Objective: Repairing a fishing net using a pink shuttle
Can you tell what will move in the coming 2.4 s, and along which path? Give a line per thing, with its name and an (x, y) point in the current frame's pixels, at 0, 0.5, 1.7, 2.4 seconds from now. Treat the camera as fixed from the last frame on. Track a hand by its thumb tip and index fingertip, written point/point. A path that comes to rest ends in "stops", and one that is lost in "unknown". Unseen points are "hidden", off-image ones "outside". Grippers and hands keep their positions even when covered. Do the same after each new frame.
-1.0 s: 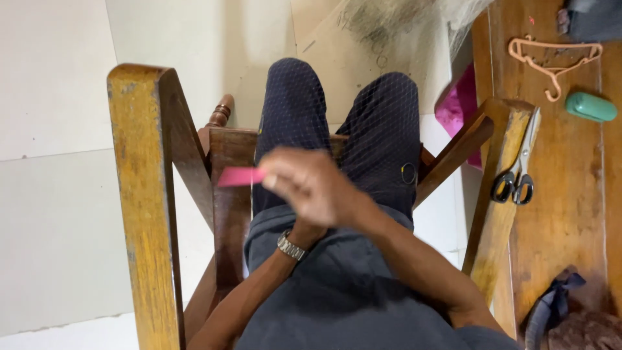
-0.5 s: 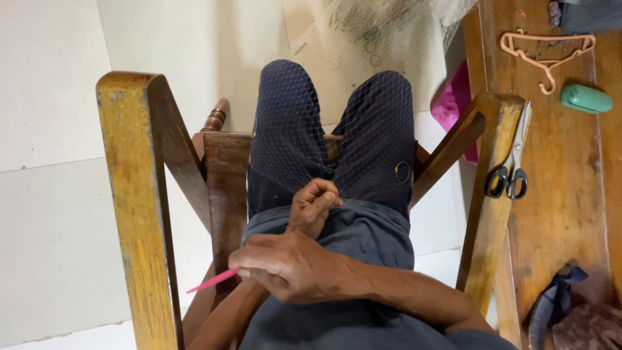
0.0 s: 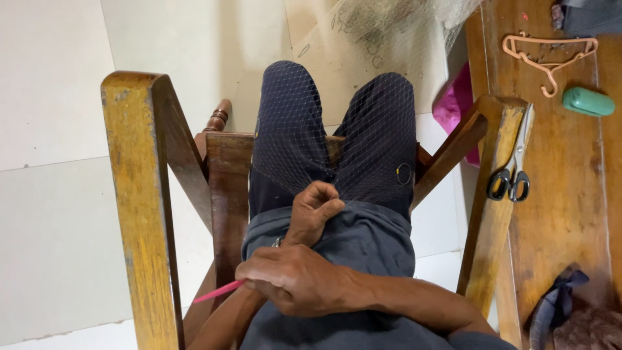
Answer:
pink netting shuttle: (224, 289) (322, 151) (325, 177) (262, 307)
fine mesh fishing net: (352, 122) (346, 109) (343, 115) (344, 116)
left hand: (342, 201)/(335, 198) (324, 179)/(333, 186) (320, 172)/(335, 183) (319, 173)/(335, 187)
right hand: (249, 280)/(239, 279) (337, 147)/(331, 150) (338, 172)/(337, 167) (285, 273)/(270, 281)

